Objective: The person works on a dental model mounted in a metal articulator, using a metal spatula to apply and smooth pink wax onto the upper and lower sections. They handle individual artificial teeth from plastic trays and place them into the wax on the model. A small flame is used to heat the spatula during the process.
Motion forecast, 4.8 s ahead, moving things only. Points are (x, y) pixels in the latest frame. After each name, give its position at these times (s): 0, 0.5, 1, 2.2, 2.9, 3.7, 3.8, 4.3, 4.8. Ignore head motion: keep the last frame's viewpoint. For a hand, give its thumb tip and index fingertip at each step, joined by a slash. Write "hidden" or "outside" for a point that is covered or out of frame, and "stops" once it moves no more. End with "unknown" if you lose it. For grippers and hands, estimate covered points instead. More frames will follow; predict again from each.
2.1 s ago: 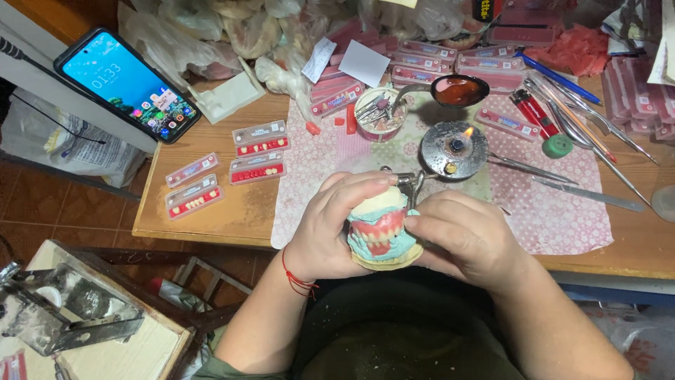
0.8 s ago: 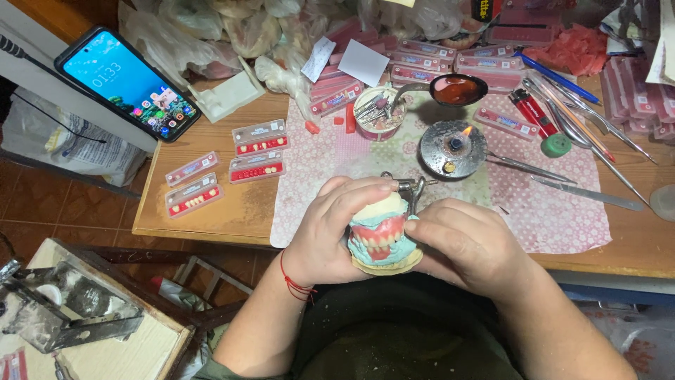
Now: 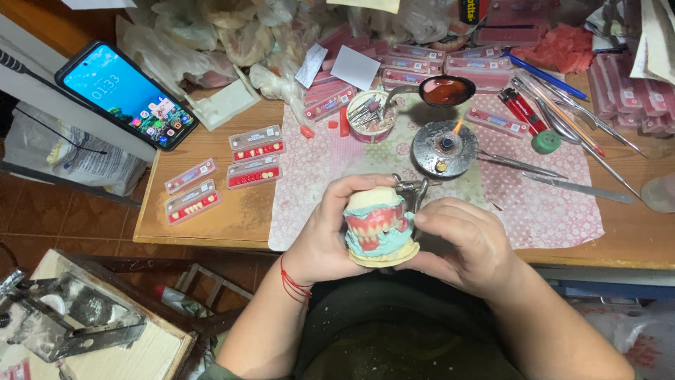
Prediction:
dental model in metal articulator: (381, 223) (368, 226) (360, 204) (376, 182) (377, 186) (377, 187) (377, 187) (378, 188) (383, 188)
metal wax spatula: (521, 166) (513, 168) (517, 181) (512, 99) (469, 161) (462, 168) (462, 164) (490, 151) (505, 137)
left hand: (394, 262)/(373, 188) (344, 269)/(358, 173) (317, 195)/(344, 159) (349, 176)/(367, 151) (350, 181)/(367, 150) (351, 181)/(367, 153) (350, 181)/(368, 153) (351, 182)/(367, 152) (356, 180)/(371, 153)
right hand: (401, 258)/(416, 214) (530, 182)/(529, 178) (497, 188)/(513, 156) (532, 93)/(511, 99) (507, 160)/(482, 164) (497, 169)/(477, 170) (499, 166)/(478, 168) (518, 149)/(491, 149) (529, 130)/(511, 138)

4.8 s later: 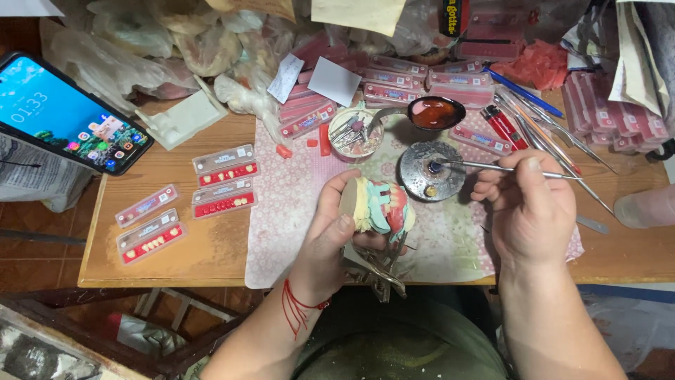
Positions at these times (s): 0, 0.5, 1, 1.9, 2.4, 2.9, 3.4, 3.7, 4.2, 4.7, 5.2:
dental model in metal articulator: (378, 222) (379, 222) (379, 222) (379, 224) (378, 224) (376, 225) (375, 226) (373, 228) (370, 233) stops
metal wax spatula: (508, 170) (507, 170) (491, 211) (474, 217) (471, 207) (469, 206) (478, 202) (521, 136) (507, 176) (460, 210) (457, 211)
left hand: (351, 220)/(359, 178) (353, 224)/(359, 175) (354, 225)/(361, 176) (354, 225)/(360, 177) (351, 225)/(360, 176) (347, 224)/(357, 179) (342, 226)/(355, 181) (345, 228)/(360, 177) (337, 237)/(361, 176) stops
right hand: (528, 158)/(507, 163) (528, 161)/(507, 165) (514, 207)/(486, 203) (499, 220)/(475, 215) (500, 203)/(470, 201) (503, 203)/(469, 200) (510, 199)/(480, 194) (537, 127)/(510, 126) (534, 170)/(504, 166) (485, 203)/(458, 201) (486, 211)/(456, 205)

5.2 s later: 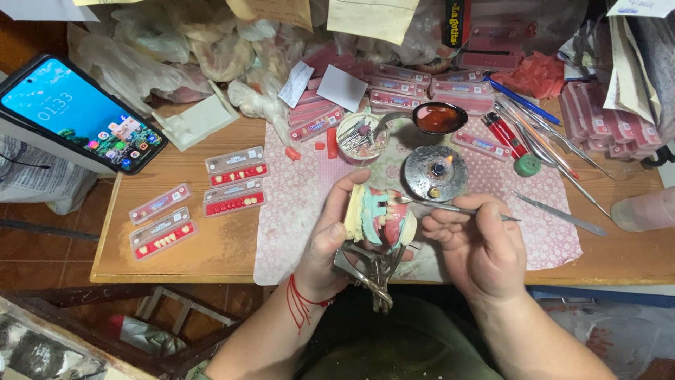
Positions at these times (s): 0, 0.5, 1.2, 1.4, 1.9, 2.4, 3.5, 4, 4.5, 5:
dental model in metal articulator: (378, 231) (377, 232) (378, 229) (379, 228) (379, 227) (378, 227) (377, 227) (377, 228) (363, 227) (357, 250)
metal wax spatula: (460, 210) (467, 218) (470, 223) (500, 213) (523, 144) (546, 150) (502, 190) (510, 194) stops
left hand: (347, 230)/(369, 179) (346, 230)/(369, 178) (349, 229)/(367, 176) (350, 228)/(365, 176) (354, 225)/(365, 176) (353, 225)/(364, 177) (354, 228)/(362, 177) (352, 228)/(360, 176) (370, 286)/(312, 171) (336, 258)/(308, 238)
right hand: (488, 210)/(459, 205) (498, 215)/(468, 211) (494, 231)/(473, 221) (515, 215)/(496, 202) (531, 137)/(519, 135) (561, 155)/(541, 144) (494, 195)/(501, 187) (483, 226)/(493, 238) (437, 262)/(442, 244) (379, 323)/(380, 238)

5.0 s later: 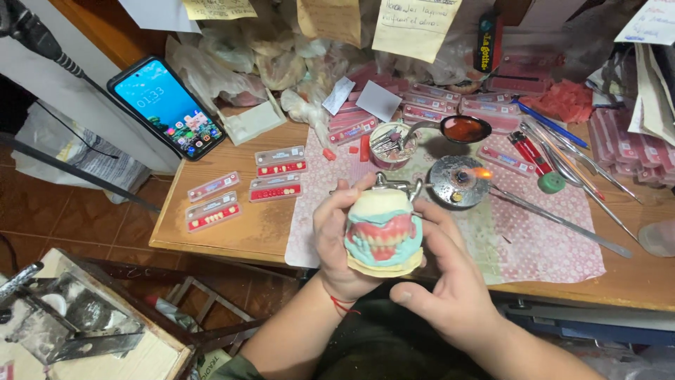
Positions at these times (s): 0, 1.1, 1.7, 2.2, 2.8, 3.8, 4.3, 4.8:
dental model in metal articulator: (383, 227) (407, 248) (394, 234) (376, 220) (387, 220) stops
metal wax spatula: (534, 209) (534, 209) (534, 209) (534, 209) (534, 209) (538, 202) (528, 198) (528, 196)
left hand: (364, 232)/(343, 208) (392, 230)/(406, 202) (380, 217)/(361, 173) (366, 173)/(357, 150) (400, 181)/(382, 151) (427, 201)/(428, 178) (425, 198)/(426, 177) (426, 202)/(424, 184)
right hand: (397, 291)/(403, 223) (390, 308)/(425, 248) (394, 301)/(406, 244) (379, 308)/(389, 250) (429, 279)/(439, 232) (524, 191)/(514, 181) (535, 191)/(518, 178) (530, 191)/(511, 178)

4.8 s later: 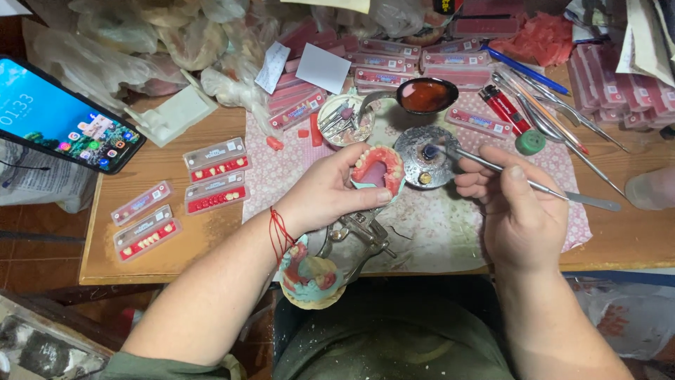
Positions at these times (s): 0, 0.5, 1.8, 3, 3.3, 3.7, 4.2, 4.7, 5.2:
dental model in metal articulator: (351, 227) (351, 226) (350, 231) (352, 231) (352, 231) (356, 229) (347, 219) (333, 193) (336, 191)
metal wax spatula: (506, 173) (471, 211) (451, 231) (364, 166) (373, 169) (438, 196) (548, 33) (541, 123) (501, 175)
left hand: (389, 196)/(385, 173) (389, 196)/(389, 169) (391, 200)/(381, 180) (377, 187)/(376, 173) (379, 188)/(363, 181) (377, 184)/(373, 173) (356, 172)/(355, 150) (327, 151)/(313, 125) (329, 163)/(308, 129)
right hand: (509, 169)/(486, 152) (481, 210)/(461, 204) (451, 224)/(431, 221) (376, 198)/(383, 193) (372, 191)/(378, 188) (417, 199)/(433, 214) (569, 27)/(565, 5) (566, 115)/(547, 112) (512, 183)/(507, 175)

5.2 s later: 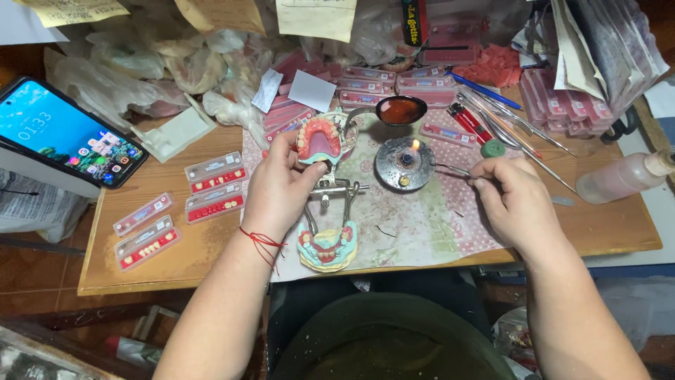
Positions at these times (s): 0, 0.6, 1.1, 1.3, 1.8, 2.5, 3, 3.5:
left hand: (320, 168)/(301, 139) (321, 168)/(303, 138) (321, 172)/(304, 141) (319, 177)/(286, 132) (409, 217)/(408, 186) (396, 217)/(395, 193) (394, 219)/(396, 190) (397, 223)/(399, 187)
right hand: (479, 182)/(475, 176) (481, 176)/(478, 170) (437, 187)/(435, 163) (437, 186)/(437, 169) (436, 183)/(444, 176) (430, 190)/(429, 165) (435, 193)/(438, 181) (432, 189)/(444, 186)

